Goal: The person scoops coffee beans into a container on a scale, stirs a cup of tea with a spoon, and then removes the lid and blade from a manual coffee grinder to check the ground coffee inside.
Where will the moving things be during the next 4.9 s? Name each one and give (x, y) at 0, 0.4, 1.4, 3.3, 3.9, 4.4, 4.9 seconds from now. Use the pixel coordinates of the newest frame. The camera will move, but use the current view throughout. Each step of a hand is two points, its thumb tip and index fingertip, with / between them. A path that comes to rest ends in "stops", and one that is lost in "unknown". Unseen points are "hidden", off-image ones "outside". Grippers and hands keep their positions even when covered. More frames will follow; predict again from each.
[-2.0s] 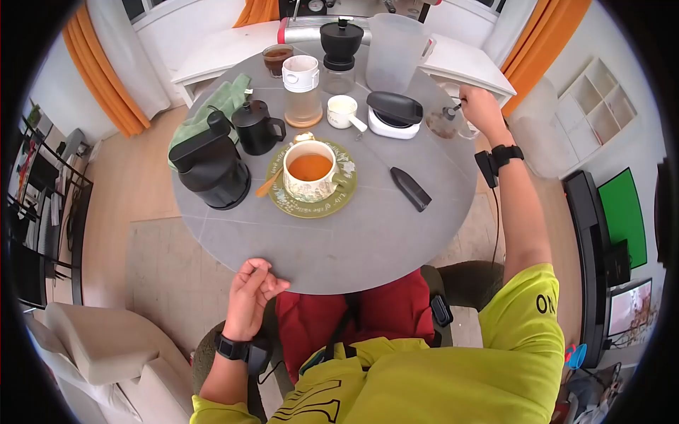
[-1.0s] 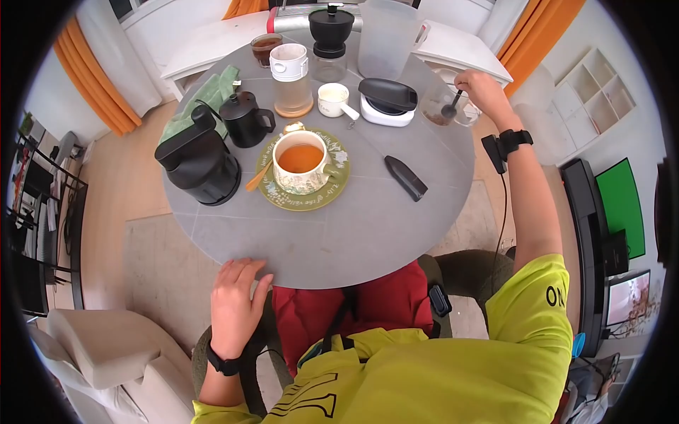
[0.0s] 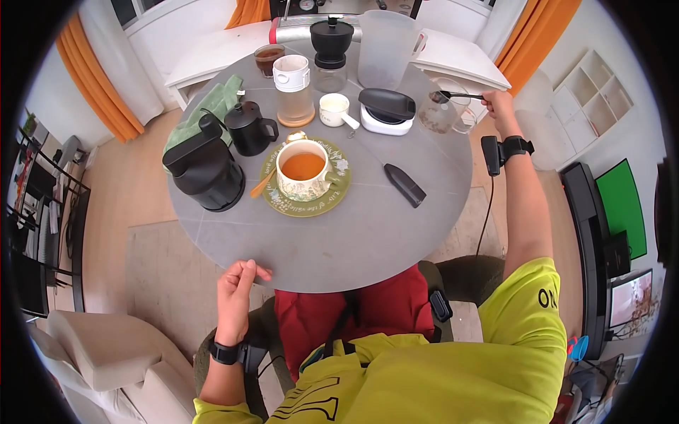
black measuring spoon: (456, 95) (448, 81) (459, 64) (443, 111) (446, 99) (457, 83) (460, 95)
left hand: (250, 261)/(262, 276) (240, 258)/(258, 276) (235, 256)/(254, 275) unknown
right hand: (484, 93)/(480, 94) (479, 82)/(478, 85) (488, 63)/(487, 64) (465, 93)/(461, 97) (472, 90)/(468, 92) (484, 79)/(480, 80) (487, 95)/(485, 97)

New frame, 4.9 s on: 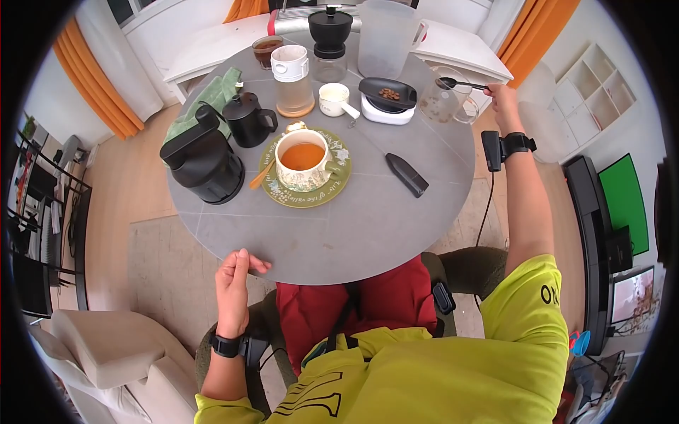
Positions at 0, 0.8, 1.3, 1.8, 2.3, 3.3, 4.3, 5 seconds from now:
black measuring spoon: (462, 84) (412, 81) (470, 73) (446, 93) stops
black oval dosing tray: (387, 93) (387, 93) (387, 93) (387, 93) (387, 93) (406, 133) (332, 267) (324, 276)
right hand: (489, 84)/(487, 86) (437, 69)/(438, 68) (500, 83)/(496, 82) (469, 85)/(467, 90) (438, 114)/(443, 108) (412, 161)/(433, 103) (345, 290)/(355, 227) (336, 303)/(348, 252)

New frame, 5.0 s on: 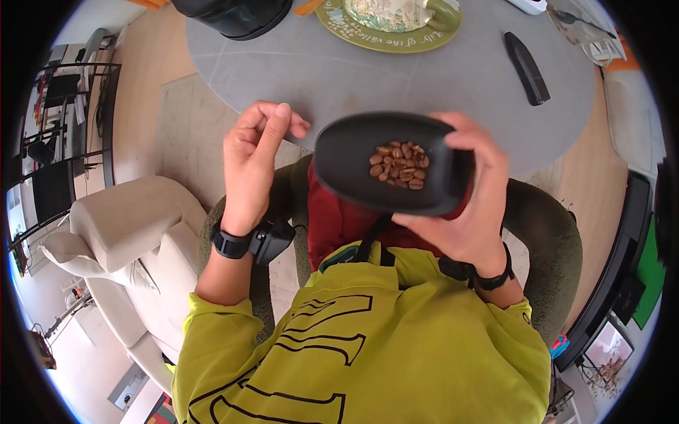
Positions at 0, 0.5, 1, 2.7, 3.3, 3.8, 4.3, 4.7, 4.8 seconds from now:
black oval dosing tray: (393, 163) (397, 157) (397, 160) (396, 163) (384, 178) (370, 198) (370, 198) (369, 192) (367, 189)
left hand: (284, 107)/(296, 120) (284, 109)/(293, 118) (286, 111)/(295, 119) (290, 109)/(297, 116) (318, 187)/(324, 167) (336, 201)/(352, 183) (340, 196)/(338, 186) (306, 190)/(287, 165) (291, 171)/(280, 153)
right hand: (397, 211)/(449, 139) (406, 205)/(433, 164) (406, 206)/(417, 146) (406, 211)/(439, 143) (393, 218)/(416, 157) (368, 235)/(392, 175) (366, 234)/(390, 177) (375, 229)/(393, 170) (373, 226)/(392, 164)

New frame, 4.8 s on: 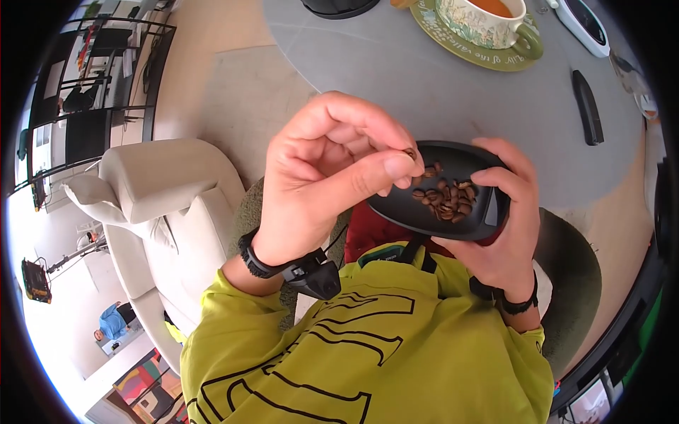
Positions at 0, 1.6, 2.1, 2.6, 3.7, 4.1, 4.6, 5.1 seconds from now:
black oval dosing tray: (440, 191) (447, 187) hidden hidden (472, 180) (533, 146) hidden hidden
single coffee bean: (410, 155) (418, 168) (429, 188) (430, 176) hidden hidden hidden hidden
left hand: (396, 154)/(386, 133) (399, 153)/(421, 153) (413, 177)/(422, 166) (415, 187)/(424, 162) (393, 122)/(400, 123) (401, 142)/(407, 138) (395, 125)/(400, 132) (388, 122)/(395, 124)

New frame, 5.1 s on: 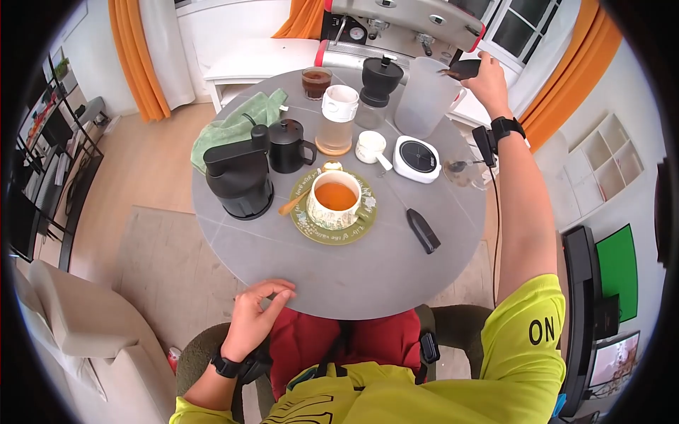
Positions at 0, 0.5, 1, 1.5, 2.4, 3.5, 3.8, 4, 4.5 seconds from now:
black oval dosing tray: (463, 70) (465, 79) (421, 149) stops
translucent plastic pitcher: (426, 96) (426, 96) (426, 96) (426, 96) (428, 99) (534, 130) (527, 160) (524, 161) (515, 156)
right hand: (465, 79)/(481, 56) (461, 91)/(482, 76) (420, 162)/(436, 146) (454, 122)/(466, 112) (457, 97)/(459, 93) (565, 96)/(564, 102) (549, 113)/(549, 118) (536, 112)/(538, 113) (519, 107)/(521, 108)

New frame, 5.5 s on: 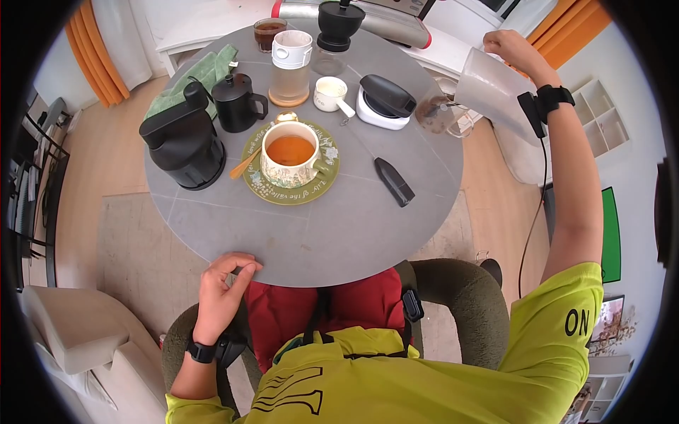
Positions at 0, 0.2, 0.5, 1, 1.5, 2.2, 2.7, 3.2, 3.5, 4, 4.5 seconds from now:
translucent plastic pitcher: (499, 93) (498, 91) (496, 88) (511, 93) (471, 25) (403, 49) stops
clear glass jug with handle: (440, 108) (440, 108) (440, 108) (440, 108) (440, 108) (440, 108) (440, 108) (444, 115) (449, 126) (400, 241) (330, 271)
left hand: (251, 268)/(254, 268) (251, 268)/(254, 268) (251, 269)/(254, 267) (251, 268)/(255, 267) (251, 268)/(254, 266) (250, 267)/(256, 268) (251, 268)/(255, 268) (254, 269)/(258, 264) (248, 269)/(246, 250) (281, 298)/(287, 284) (314, 332)/(328, 308)
right hand: (486, 48)/(491, 48) (484, 45)/(492, 47) (482, 47)/(485, 45) (523, 44)/(523, 45) (514, 14)/(514, 17) (444, 46)/(440, 51) (481, 88)/(479, 89) (464, 126)/(461, 134) (474, 138)/(468, 138) (443, 263)/(434, 260) (342, 311)/(336, 308)

